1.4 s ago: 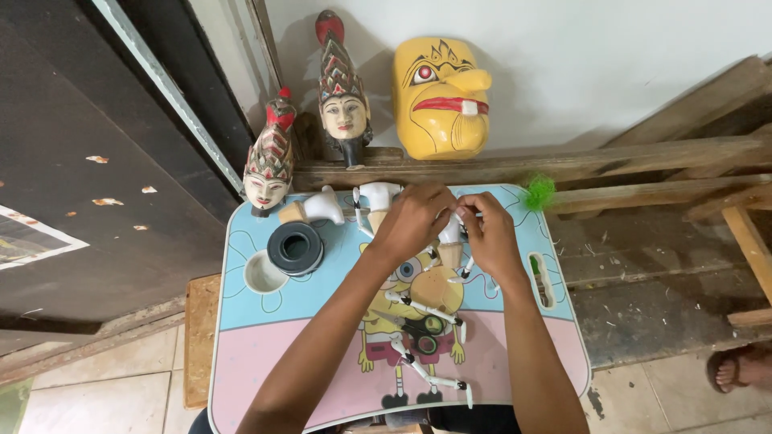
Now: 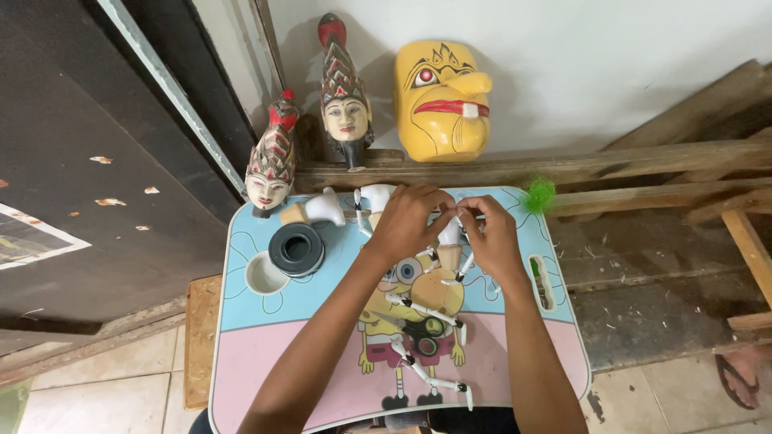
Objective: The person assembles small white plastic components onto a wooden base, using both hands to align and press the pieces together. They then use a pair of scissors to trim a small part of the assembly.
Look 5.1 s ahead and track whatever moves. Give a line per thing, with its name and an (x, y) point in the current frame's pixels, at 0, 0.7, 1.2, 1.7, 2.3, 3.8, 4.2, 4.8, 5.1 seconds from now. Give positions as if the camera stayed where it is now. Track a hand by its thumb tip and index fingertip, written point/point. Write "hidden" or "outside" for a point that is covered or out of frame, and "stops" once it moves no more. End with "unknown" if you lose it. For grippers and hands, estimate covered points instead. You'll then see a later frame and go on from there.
left hand: (449, 212)/(451, 211) (447, 209)/(449, 213) (445, 205)/(441, 210) (450, 211)/(448, 212) (449, 208)/(445, 210) (440, 185)/(448, 187) (438, 182)/(447, 185) (430, 178)/(437, 181) (423, 179)/(429, 185)

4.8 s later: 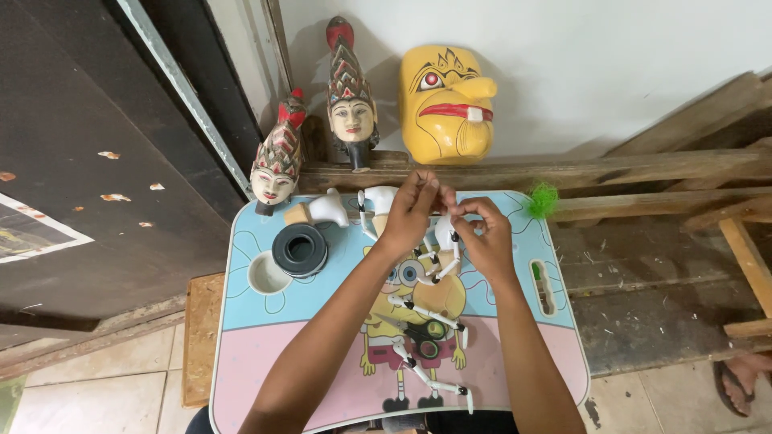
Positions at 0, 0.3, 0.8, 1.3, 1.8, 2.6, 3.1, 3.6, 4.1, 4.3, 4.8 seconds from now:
left hand: (434, 181)/(441, 185) (426, 182)/(433, 188) (440, 188)/(444, 190) (448, 185)/(454, 186) (446, 181)/(447, 178) (453, 210)/(458, 212) (450, 208)/(458, 211) (451, 211)/(459, 214) (451, 210)/(457, 214) (451, 211)/(456, 213) (450, 212)/(452, 211)
right hand: (456, 218)/(454, 214) (459, 216)/(460, 217) (462, 218)/(460, 219) (454, 215)/(458, 212) (470, 205)/(467, 205) (477, 197)/(470, 195) (464, 203)/(464, 197) (462, 206)/(460, 195) (462, 211)/(462, 206) (461, 211)/(458, 205) (460, 219)/(461, 203)

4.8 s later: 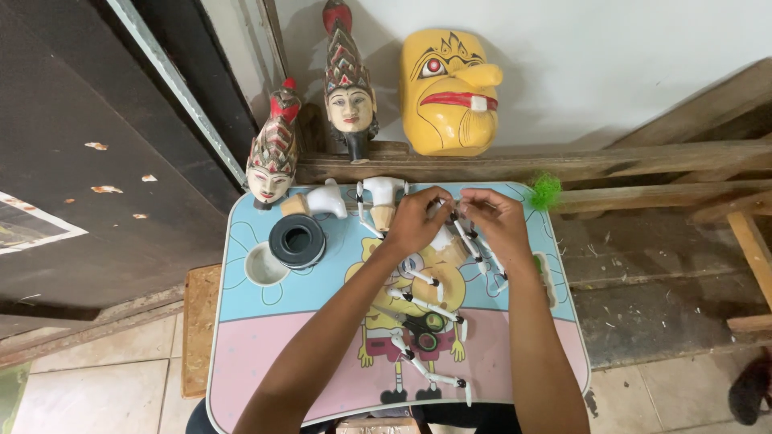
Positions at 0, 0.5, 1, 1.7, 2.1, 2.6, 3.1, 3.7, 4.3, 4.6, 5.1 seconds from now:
white puppet torso with jointed arms: (445, 241) (447, 233) (438, 213) (447, 188) (439, 187) (438, 191) stops
left hand: (451, 204)/(452, 202) (464, 206)/(453, 194) (447, 186)/(435, 172) (457, 204)/(446, 204) (444, 196)/(436, 194) (409, 212)/(409, 192) (417, 210)/(417, 197) (407, 209)/(408, 203) (403, 218)/(404, 205) (406, 217)/(407, 201) (404, 232)/(407, 201)
right hand: (461, 211)/(462, 195) (467, 209)/(461, 209) (431, 228)/(439, 201) (451, 207)/(460, 187) (443, 212)/(454, 189) (442, 211)/(457, 193) (450, 210)/(473, 188) (431, 220)/(458, 181) (427, 218)/(447, 185) (432, 242)/(455, 187) (409, 253)/(432, 189)

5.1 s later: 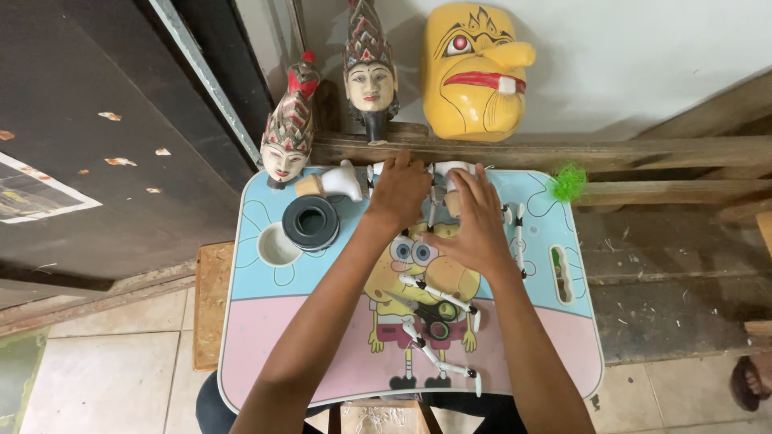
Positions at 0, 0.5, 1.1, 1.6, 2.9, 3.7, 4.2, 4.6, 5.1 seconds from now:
armless white puppet torso: (333, 183) (333, 183) (333, 183) (333, 183) (333, 183) (333, 183) (332, 187) (356, 178) (433, 222)
left hand: (417, 218)/(421, 187) (434, 214)/(425, 187) (413, 199)/(415, 176) (415, 199)/(414, 175) (431, 215)/(432, 198) (400, 209)/(375, 173) (360, 205)/(361, 181) (364, 195)/(358, 161) (450, 233)/(419, 210)
right hand: (422, 240)/(449, 175) (441, 231)/(445, 178) (423, 250)/(446, 178) (401, 261)/(432, 185) (440, 212)/(432, 203) (441, 212)/(433, 203) (440, 210)/(434, 203) (443, 208)/(435, 202) (462, 201)/(451, 194)

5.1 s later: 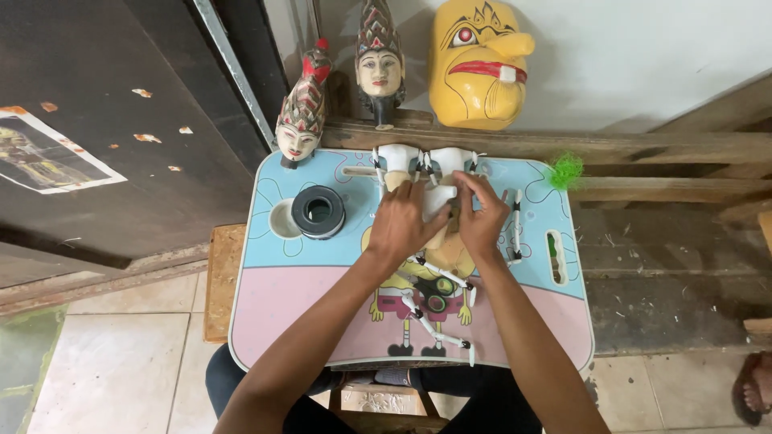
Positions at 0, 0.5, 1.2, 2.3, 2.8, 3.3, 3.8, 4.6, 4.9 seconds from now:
armless white puppet torso: (435, 201) (430, 209) (429, 212) (418, 215) (417, 215) (412, 214) stops
left hand: (451, 212)/(423, 190) (434, 202)/(421, 178) (432, 192)/(436, 188) (425, 206)/(426, 188) (423, 208)/(424, 189) (410, 209)/(419, 190) (402, 211)/(415, 190) stops
right hand: (463, 182)/(453, 174) (454, 182)/(450, 179) (447, 186)/(443, 186) (466, 231)/(461, 232) (460, 237)/(454, 238) (443, 244)/(435, 245) (447, 239)/(441, 239) (434, 253)/(427, 257) (487, 247)/(479, 250)

